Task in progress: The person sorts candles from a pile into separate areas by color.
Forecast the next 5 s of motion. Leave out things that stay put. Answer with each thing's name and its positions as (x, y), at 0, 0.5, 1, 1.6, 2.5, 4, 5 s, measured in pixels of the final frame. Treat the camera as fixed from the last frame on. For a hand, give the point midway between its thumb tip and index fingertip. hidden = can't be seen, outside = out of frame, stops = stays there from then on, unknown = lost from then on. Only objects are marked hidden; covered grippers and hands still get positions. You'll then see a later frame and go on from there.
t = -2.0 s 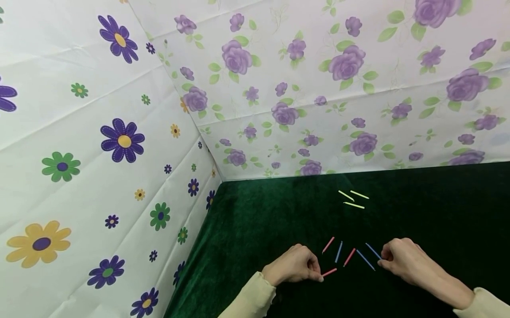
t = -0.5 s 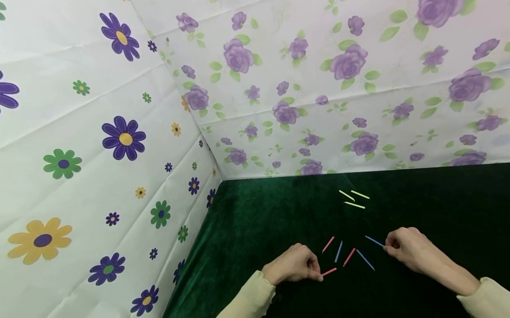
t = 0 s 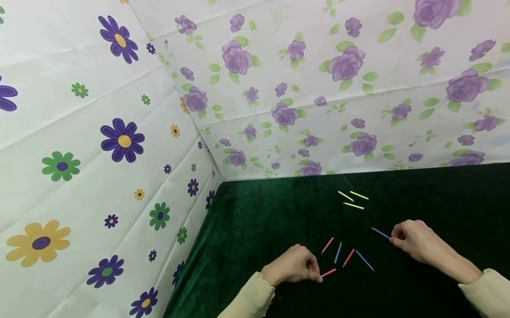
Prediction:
blue candle: (382, 233) (388, 224) (393, 214) (397, 207) stops
right hand: (383, 238) (390, 228) (395, 219) (399, 212) (399, 213) (379, 247) (364, 268)

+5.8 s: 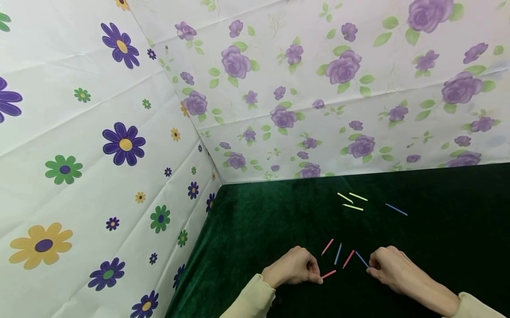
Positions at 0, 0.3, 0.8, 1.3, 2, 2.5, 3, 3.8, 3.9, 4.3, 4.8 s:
blue candle: (363, 260) (360, 262) (361, 257) (371, 246) (390, 218) (399, 208) stops
right hand: (362, 269) (362, 266) (364, 264) (373, 251) (391, 225) (401, 213) (403, 210) (397, 208) (393, 210) (378, 218) (359, 225)

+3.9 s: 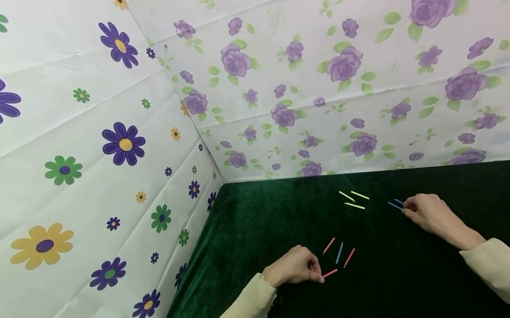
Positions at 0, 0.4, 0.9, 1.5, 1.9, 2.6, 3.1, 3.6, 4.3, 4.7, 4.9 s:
blue candle: (339, 253) (339, 253) (339, 253) (339, 253) (339, 253) (338, 254) (336, 253) (338, 251) (356, 234) (371, 221) (378, 216)
right hand: (395, 209) (379, 216) (360, 224) (341, 237) (335, 239) (334, 244) (335, 245) (339, 244) (359, 230) (375, 220) (382, 217)

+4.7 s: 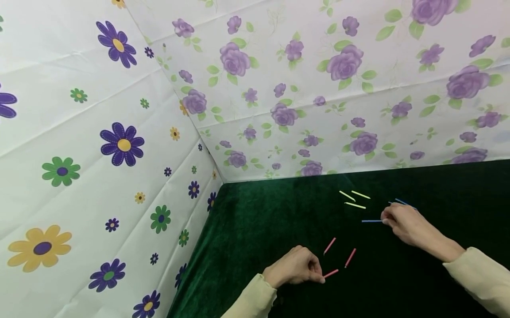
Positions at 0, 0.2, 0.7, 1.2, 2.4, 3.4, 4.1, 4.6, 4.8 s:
blue candle: (372, 221) (379, 216) (396, 210) (399, 213) stops
right hand: (376, 220) (383, 217) (400, 210) (403, 218) (383, 223) (351, 251) (345, 257) stops

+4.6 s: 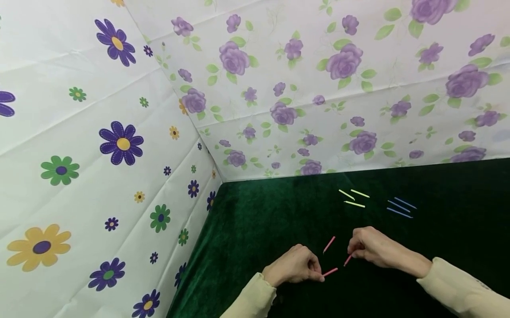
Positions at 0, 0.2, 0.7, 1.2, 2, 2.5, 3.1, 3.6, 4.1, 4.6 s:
pink candle: (330, 271) (330, 271) (330, 271) (328, 262) (315, 227) (306, 211) (304, 203) stops
left hand: (316, 276) (317, 275) (317, 275) (315, 267) (305, 232) (297, 217) (296, 209) (295, 209) (296, 211) (295, 215)

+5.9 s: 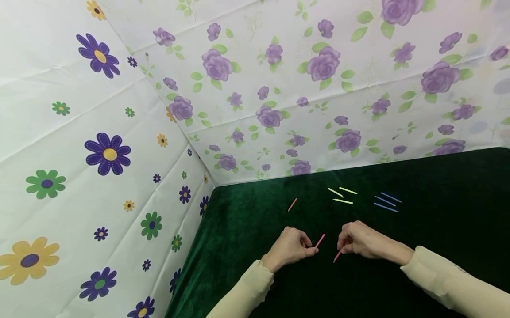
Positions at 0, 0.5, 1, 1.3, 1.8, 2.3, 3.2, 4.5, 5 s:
pink candle: (320, 241) (320, 241) (320, 240) (321, 241) (321, 241) (318, 238) (302, 216) (298, 208) (297, 209)
left hand: (310, 247) (311, 248) (310, 249) (309, 248) (309, 248) (307, 244) (294, 222) (289, 215) (286, 224)

